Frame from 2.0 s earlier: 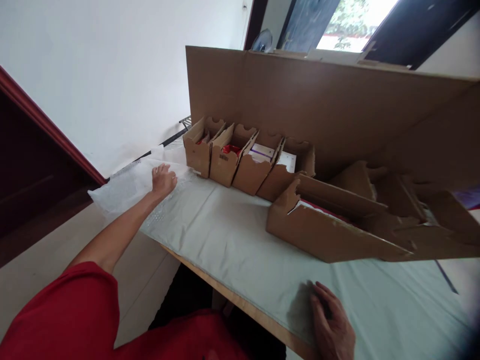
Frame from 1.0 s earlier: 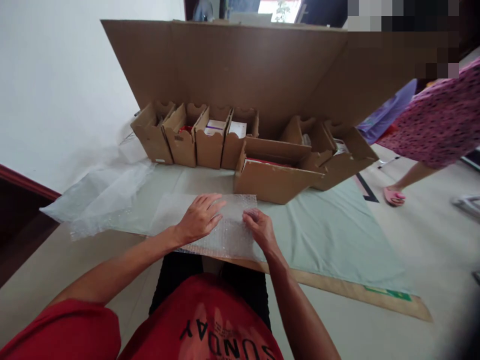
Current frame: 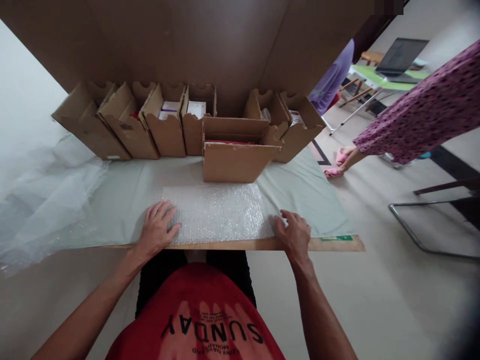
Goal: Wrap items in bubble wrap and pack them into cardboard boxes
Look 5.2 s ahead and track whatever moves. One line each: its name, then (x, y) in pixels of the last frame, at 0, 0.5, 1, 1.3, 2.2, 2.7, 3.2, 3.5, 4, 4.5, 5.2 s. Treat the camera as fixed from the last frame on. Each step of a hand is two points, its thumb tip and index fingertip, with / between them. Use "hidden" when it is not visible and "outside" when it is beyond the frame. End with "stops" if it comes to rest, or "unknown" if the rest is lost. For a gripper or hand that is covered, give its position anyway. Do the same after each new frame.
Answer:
bubble wrap sheet: (216, 213) (211, 213) (187, 208) (190, 214) (190, 214) (190, 216) (192, 214) (194, 211) (190, 211) (189, 213) (195, 212)
left hand: (177, 223)/(178, 210) (208, 238)/(214, 227) (170, 207)/(177, 205) (170, 211)/(170, 197) (168, 211)/(163, 201) (168, 211)/(164, 201) (171, 204)/(164, 190) (173, 205)/(170, 207) (173, 205)/(172, 205) (171, 204)/(171, 202) (173, 198)/(177, 200)
right hand: (275, 216)/(276, 212) (255, 211)/(257, 217) (175, 212)/(180, 215) (199, 215)/(196, 216) (216, 210)/(213, 206) (209, 199)/(215, 186) (211, 198)/(213, 199) (214, 196)/(215, 196) (213, 197)/(212, 206) (207, 207)/(209, 209) (222, 200)/(216, 201)

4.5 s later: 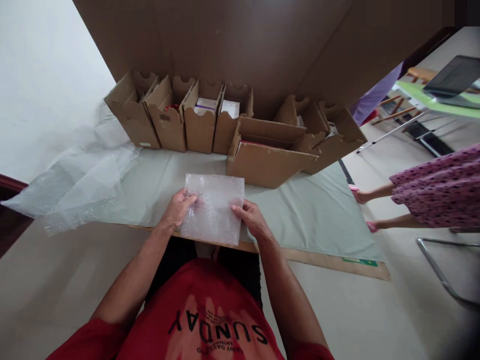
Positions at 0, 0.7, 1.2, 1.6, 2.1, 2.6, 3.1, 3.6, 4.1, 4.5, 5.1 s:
bubble wrap sheet: (213, 208) (216, 208) (211, 214) (218, 216) (216, 214) (216, 215) (210, 208) (210, 207) (210, 207) (207, 199) (201, 218)
left hand: (198, 196)/(195, 194) (198, 192)/(202, 194) (188, 195)/(198, 198) (207, 211)/(219, 210) (216, 220)/(224, 215) (204, 220)/(218, 217) (214, 240)/(221, 229) (208, 226)/(208, 226) (205, 214)/(205, 209) (189, 216)/(186, 214) (201, 215)/(201, 213)
right hand: (232, 205)/(232, 208) (243, 201)/(237, 201) (240, 218)/(225, 213) (237, 224)/(227, 212) (232, 226)/(228, 225) (235, 215)/(235, 209) (229, 227)/(226, 218) (222, 222)/(220, 223) (222, 219)/(219, 207) (214, 212)/(208, 207) (207, 220)/(209, 205)

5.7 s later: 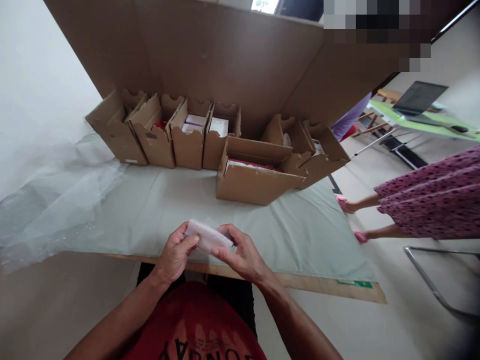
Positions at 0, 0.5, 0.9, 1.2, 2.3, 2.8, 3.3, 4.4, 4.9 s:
bubble wrap sheet: (209, 238) (301, 167) (311, 148) (295, 151) (261, 156) (261, 165) (256, 176) (236, 188) (235, 196)
cardboard box with red and white packet: (257, 176) (257, 176) (265, 180) (265, 184) (263, 167) (258, 181) (251, 200) (238, 210) (241, 212)
left hand: (202, 235)/(200, 229) (239, 175)/(246, 160) (234, 192)/(247, 190) (233, 198)/(247, 196) (225, 179)/(216, 154) (216, 173)/(223, 172) (194, 197)/(207, 187) (188, 224)/(193, 206) (206, 246)/(194, 225)
right hand: (212, 245)/(215, 239) (307, 177)/(308, 169) (320, 156)/(317, 146) (302, 153)/(295, 152) (320, 162)/(311, 160) (303, 190)/(276, 180) (316, 224)/(286, 201) (300, 212)/(272, 198) (285, 209)/(269, 202)

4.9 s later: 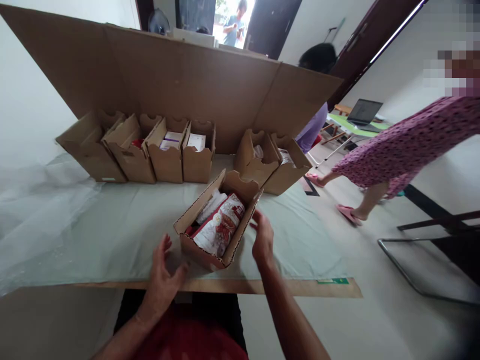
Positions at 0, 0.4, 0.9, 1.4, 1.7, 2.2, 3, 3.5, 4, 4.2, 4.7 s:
bubble wrap sheet: (211, 206) (215, 187) (223, 179) (224, 171) (223, 163) (224, 151) (224, 146) stops
cardboard box with red and white packet: (219, 221) (226, 197) (238, 185) (237, 177) (235, 168) (235, 160) (228, 152) stops
cardboard box with white carton: (198, 153) (198, 153) (198, 153) (198, 153) (198, 153) (198, 153) (203, 149) (189, 192) (179, 218) (217, 203) (236, 188)
left hand: (186, 260)/(173, 239) (212, 229)/(207, 215) (221, 218)/(216, 202) (216, 209)/(215, 193) (219, 197)/(216, 180) (220, 180)/(218, 170) (202, 152)/(205, 151) (165, 214)/(175, 214) (154, 254)/(144, 228) (176, 231)/(168, 208) (182, 211)/(179, 188)

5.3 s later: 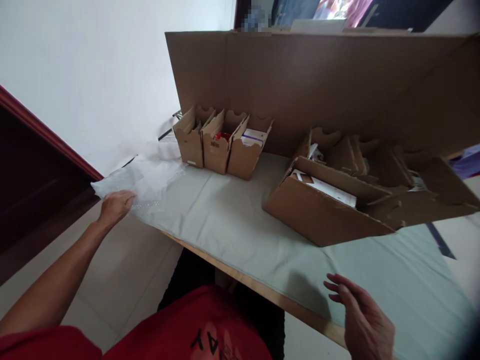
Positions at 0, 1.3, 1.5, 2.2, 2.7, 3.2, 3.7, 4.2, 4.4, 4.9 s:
cardboard box with white carton: (326, 205) (326, 205) (326, 205) (306, 194) stops
bubble wrap sheet: (143, 195) (253, 251) (261, 239) (263, 247) stops
bubble wrap sheet: hidden (133, 181) (133, 181) (133, 181) (133, 181) (133, 178) (127, 159) (181, 193) (232, 268) (265, 257)
left hand: (132, 197)/(135, 194) (232, 233)/(227, 232) (225, 244)/(219, 243) (246, 256)/(248, 237) (189, 209)/(189, 197) (154, 177)/(154, 175) (111, 145)/(112, 145) (173, 189)/(175, 199) (226, 254)/(217, 265) (240, 229)/(238, 227)
right hand: (337, 281)/(331, 276) (276, 247)/(274, 251) (290, 241)/(291, 245) (319, 226)/(326, 215) (323, 263)/(326, 258) (316, 271)/(317, 269) (317, 272)/(315, 267) (261, 262)/(272, 232) (253, 293)/(262, 248) (304, 261)/(300, 263)

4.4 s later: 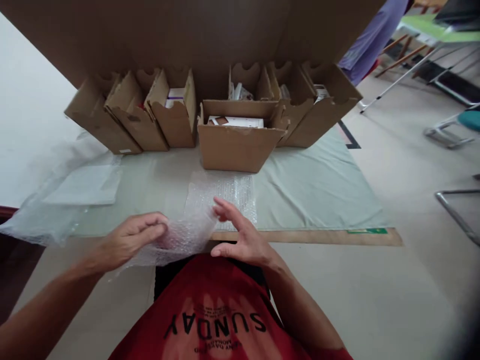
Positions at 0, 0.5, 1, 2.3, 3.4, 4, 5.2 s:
bubble wrap sheet: (176, 235) (214, 210) (219, 200) (218, 203) (220, 203) (220, 203) (230, 203)
left hand: (166, 227)/(168, 240) (190, 196)/(190, 195) (200, 181)/(200, 172) (216, 201)/(217, 184) (200, 204)/(200, 189) (203, 214)/(207, 194) (208, 191)/(210, 189)
right hand: (207, 245)/(210, 204) (248, 197)/(249, 200) (248, 193)/(250, 196) (220, 202)/(219, 188) (260, 205)/(259, 192) (272, 222)/(264, 211) (259, 213)/(256, 199)

